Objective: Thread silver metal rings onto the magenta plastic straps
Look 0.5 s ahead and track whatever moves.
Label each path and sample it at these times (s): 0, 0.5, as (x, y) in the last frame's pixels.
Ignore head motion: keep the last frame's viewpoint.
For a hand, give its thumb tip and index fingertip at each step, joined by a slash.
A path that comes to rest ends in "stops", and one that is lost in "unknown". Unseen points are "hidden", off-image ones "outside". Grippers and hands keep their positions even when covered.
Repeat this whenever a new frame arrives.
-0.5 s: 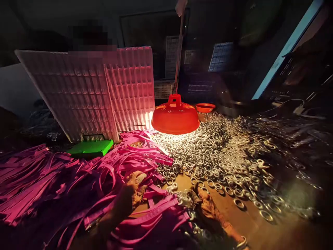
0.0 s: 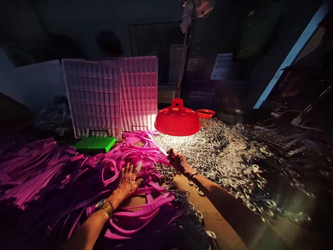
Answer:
left hand: (140, 178)/(140, 164) (137, 172)/(138, 159)

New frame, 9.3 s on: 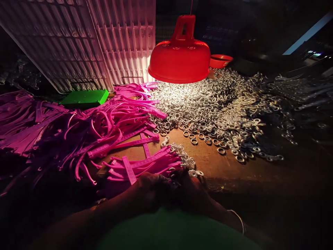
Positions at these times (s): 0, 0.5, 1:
left hand: (175, 186)/(169, 196) (172, 182)/(162, 189) (173, 179)/(169, 187)

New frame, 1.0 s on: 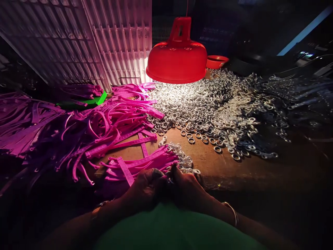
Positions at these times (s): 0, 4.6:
left hand: (169, 178)/(166, 186) (150, 134)/(150, 137)

